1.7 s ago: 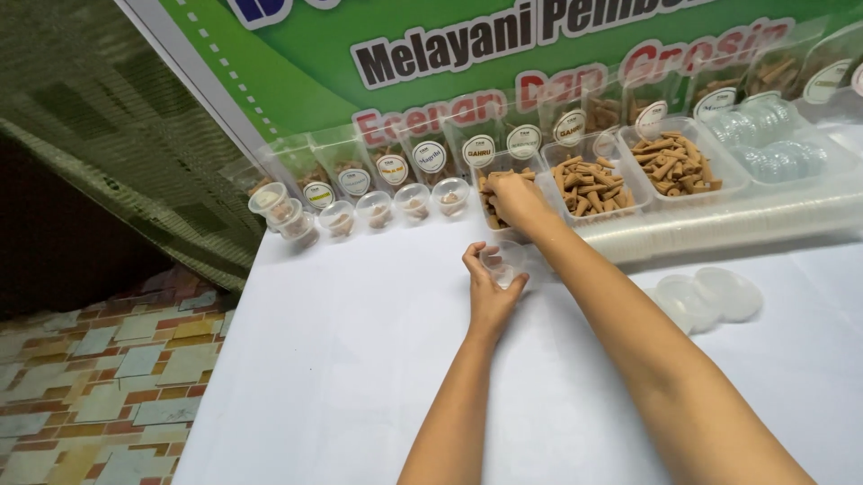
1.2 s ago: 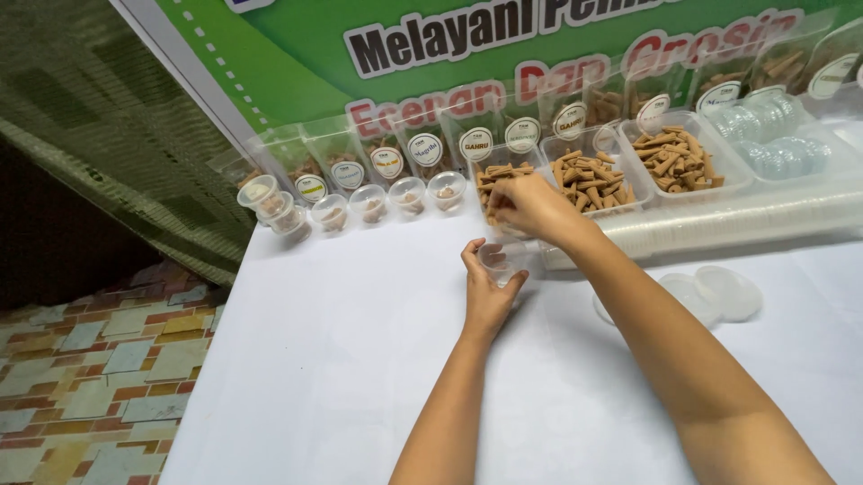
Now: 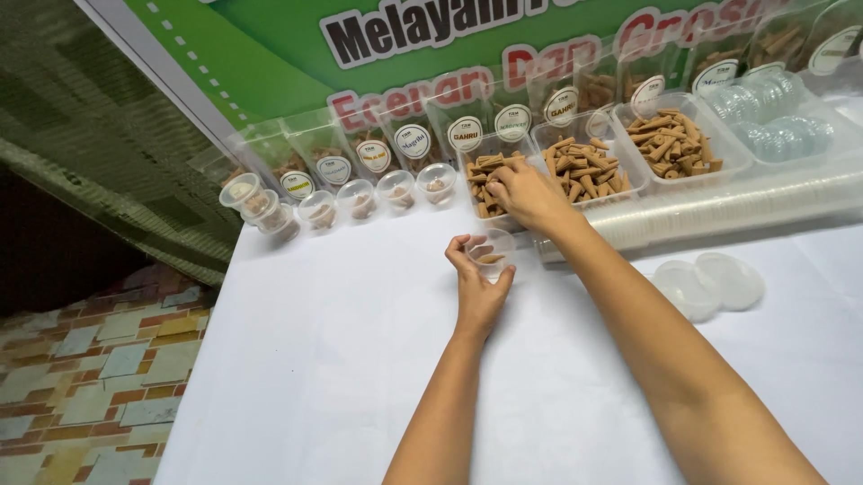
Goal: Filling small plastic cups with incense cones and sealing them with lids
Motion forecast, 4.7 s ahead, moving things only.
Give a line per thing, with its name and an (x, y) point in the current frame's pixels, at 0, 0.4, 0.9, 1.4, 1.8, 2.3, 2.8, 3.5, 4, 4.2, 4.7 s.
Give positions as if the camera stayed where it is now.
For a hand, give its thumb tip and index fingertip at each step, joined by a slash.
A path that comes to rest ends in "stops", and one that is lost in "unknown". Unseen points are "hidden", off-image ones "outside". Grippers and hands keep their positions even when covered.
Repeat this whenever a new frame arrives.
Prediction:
left hand: (515, 269)/(471, 239) (513, 267)/(470, 238) (516, 266)/(472, 225) (524, 266)/(479, 221) (517, 265)/(475, 225) (514, 269)/(473, 227) (515, 274)/(477, 232) (513, 269)/(469, 243) stops
right hand: (488, 184)/(494, 179) (488, 187)/(492, 184) (494, 203)/(494, 196) (502, 255)/(494, 256) (491, 212)/(486, 212) (482, 197)/(482, 197) (481, 198)/(481, 194) (487, 193)/(492, 181) (483, 197)/(489, 193) stops

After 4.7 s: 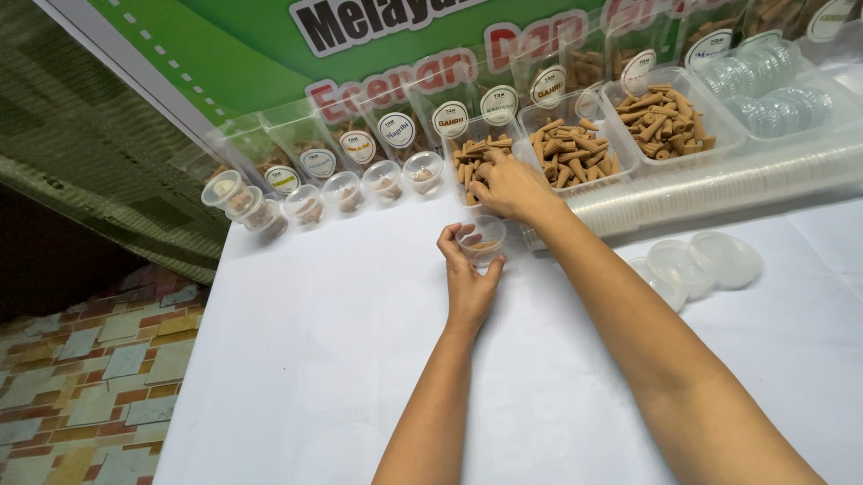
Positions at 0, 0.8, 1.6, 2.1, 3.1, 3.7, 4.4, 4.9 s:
right hand: (471, 183)/(478, 179) (473, 239)/(464, 235) (466, 178)/(492, 191) (480, 182)/(495, 187) (472, 196)/(491, 199) (478, 204)/(492, 198) (497, 204)/(492, 200) (487, 220)/(472, 212)

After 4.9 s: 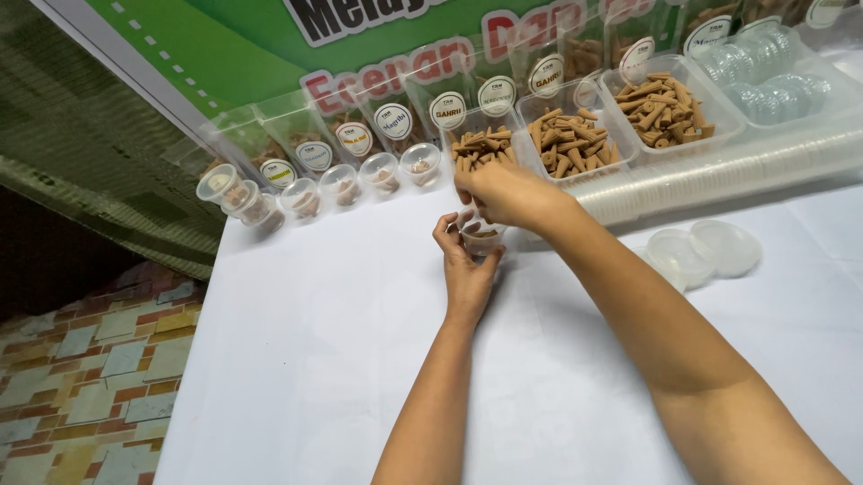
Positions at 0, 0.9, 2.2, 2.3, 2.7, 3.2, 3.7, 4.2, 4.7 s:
small clear plastic cup: (480, 234) (490, 241) (532, 294) (530, 292) (517, 272) (508, 273) (510, 279) (513, 291) (511, 294)
round translucent plastic lid: (596, 271) (596, 271) (563, 273) (547, 280) (518, 265) (508, 270) (511, 278) (513, 290) (511, 293)
left hand: (503, 249)/(458, 217) (511, 257)/(467, 223) (554, 310)/(513, 258) (556, 307)/(516, 258) (540, 289)/(504, 262) (502, 267)/(486, 255) (498, 265)/(492, 253) (503, 270)/(506, 261) (500, 270)/(505, 271)
right hand: (486, 212)/(470, 204) (582, 266)/(572, 240) (551, 287)/(538, 245) (534, 298)/(525, 251) (538, 264)/(529, 241) (529, 270)/(522, 248) (530, 271)/(524, 250) (527, 273)/(516, 256) (525, 276)/(517, 261)

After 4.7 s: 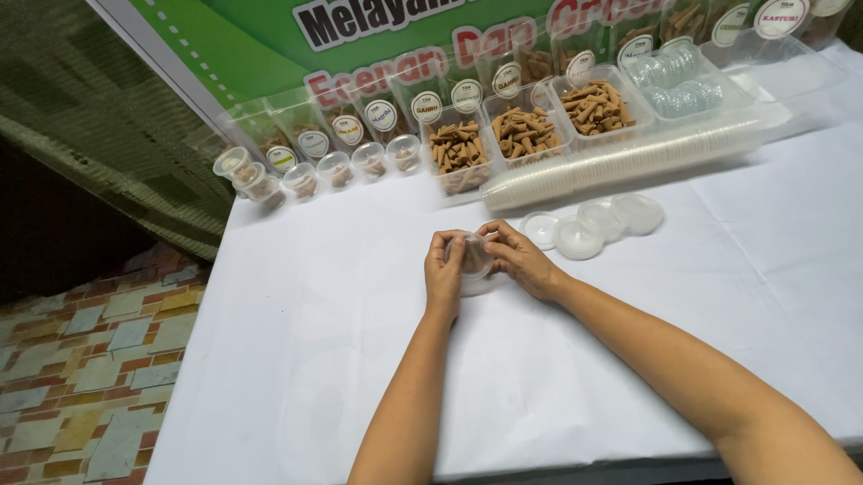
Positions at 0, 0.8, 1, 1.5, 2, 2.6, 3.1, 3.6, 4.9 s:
round translucent plastic lid: (469, 255) (474, 237) (470, 253) (471, 245) (472, 247) stops
right hand: (483, 243)/(477, 232) (491, 233)/(488, 218) (483, 248)/(477, 231) (488, 240)/(483, 224) (487, 238)/(482, 223) (483, 251)/(475, 235) stops

